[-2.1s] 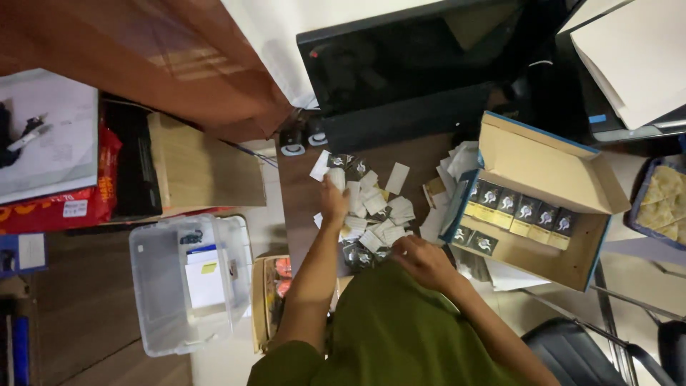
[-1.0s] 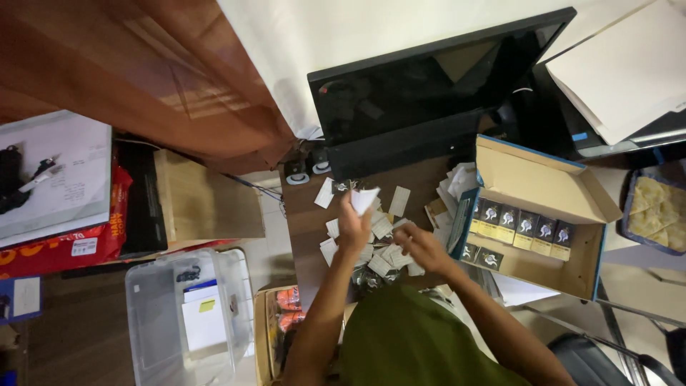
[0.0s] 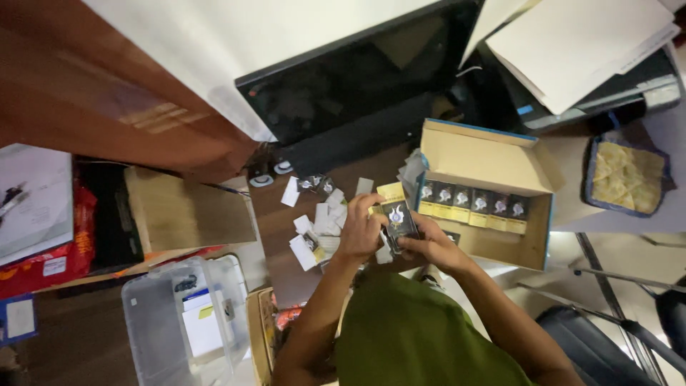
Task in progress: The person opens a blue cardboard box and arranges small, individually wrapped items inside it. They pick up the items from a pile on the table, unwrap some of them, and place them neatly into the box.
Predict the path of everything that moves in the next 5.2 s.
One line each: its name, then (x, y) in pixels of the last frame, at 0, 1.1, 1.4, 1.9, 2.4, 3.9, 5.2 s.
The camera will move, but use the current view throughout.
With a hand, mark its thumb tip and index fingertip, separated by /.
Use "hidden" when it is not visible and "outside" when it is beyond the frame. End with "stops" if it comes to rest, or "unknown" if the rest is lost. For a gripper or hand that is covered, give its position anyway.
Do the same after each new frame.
stack of black and yellow packets: (398, 218) (476, 229) (467, 248) (458, 284) (433, 220) (434, 235) (449, 211)
left hand: (385, 221)/(383, 219) (470, 214)/(461, 211) (446, 205)/(459, 210) (470, 283)/(479, 278) (447, 232)/(442, 208) (446, 245)/(444, 237) (465, 223)/(460, 206)
right hand: (400, 243)/(392, 222) (479, 236)/(466, 226) (483, 251)/(472, 239) (482, 273)/(477, 266) (467, 239)/(473, 226) (513, 210)/(526, 213) (494, 226)/(500, 223)

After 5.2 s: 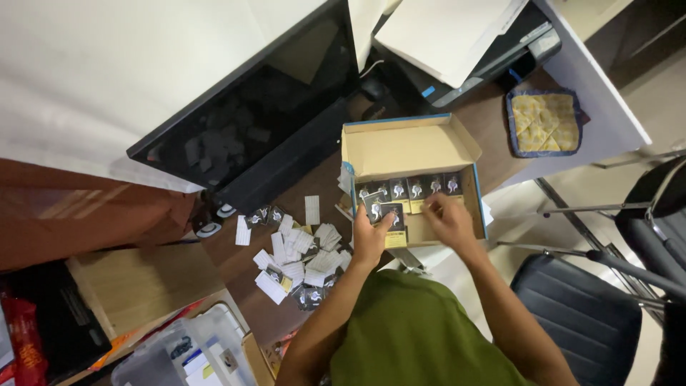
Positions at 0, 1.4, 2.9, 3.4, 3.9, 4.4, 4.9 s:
stack of black and yellow packets: (375, 207) (377, 229) (354, 240) (353, 245) (365, 230) (378, 216) (389, 202)
left hand: (393, 214)/(384, 199) (382, 226)/(384, 218) (365, 241)/(365, 233) (362, 244)/(363, 236) (387, 220)/(396, 212) (397, 210)/(406, 198) (393, 200)/(393, 187)
right hand: (423, 207)/(429, 203) (421, 188)/(429, 180) (410, 197)/(416, 194) (407, 194)/(416, 192) (424, 207)/(430, 181) (426, 213)/(420, 188) (400, 220)/(405, 215)

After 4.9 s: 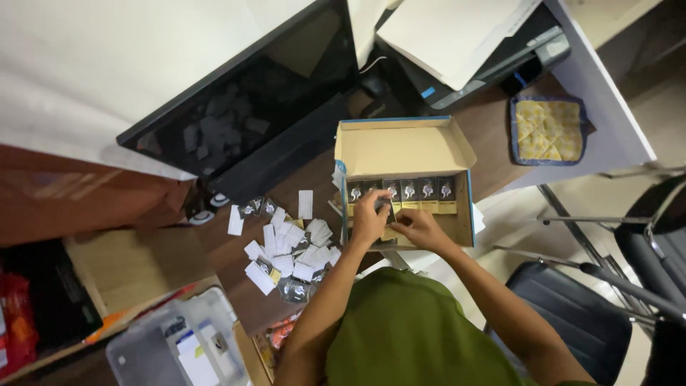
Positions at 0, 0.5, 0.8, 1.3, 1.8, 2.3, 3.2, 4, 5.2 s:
stack of black and yellow packets: (383, 208) (343, 207) (322, 218) hidden hidden hidden hidden hidden hidden
stack of black and yellow packets: hidden hidden hidden hidden hidden hidden (262, 238) (304, 227) (345, 245)
left hand: (387, 206)/(387, 193) (351, 198)/(350, 195) (329, 208)/(327, 205) (281, 239)/(269, 231) (287, 246)/(258, 231) (282, 248)/(258, 229) (275, 251)/(264, 226) (307, 234)/(299, 206) (342, 242)/(337, 220)
right hand: (393, 227)/(398, 221) (383, 205)/(390, 205) (375, 204)/(390, 206) (376, 204)/(393, 205) (333, 221)/(348, 220) (292, 233)/(304, 229) (295, 242)/(306, 229) (317, 231)/(318, 224) (393, 236)/(396, 230)

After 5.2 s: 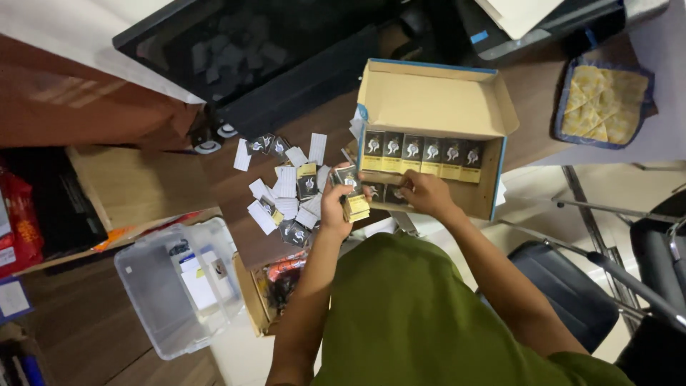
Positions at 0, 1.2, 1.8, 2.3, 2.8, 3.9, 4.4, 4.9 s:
stack of black and yellow packets: (350, 193) (313, 193) (320, 203) (302, 207) (309, 197) (346, 190) (366, 172) (362, 180)
black and yellow packet: hidden hidden (382, 163) (384, 141) stops
left hand: (348, 189)/(347, 165) (311, 189)/(305, 169) (319, 196)/(320, 174) (303, 205)/(301, 181) (312, 193)/(307, 173) (348, 187)/(342, 170) (372, 176)/(364, 160) (360, 180)/(361, 150)
right hand: (403, 191)/(406, 185) (343, 188)/(351, 184) (383, 172)/(389, 177) (369, 158)/(380, 156) (354, 165)/(367, 162) (389, 149)/(400, 153) (390, 187)/(394, 190) (411, 161)/(415, 163)

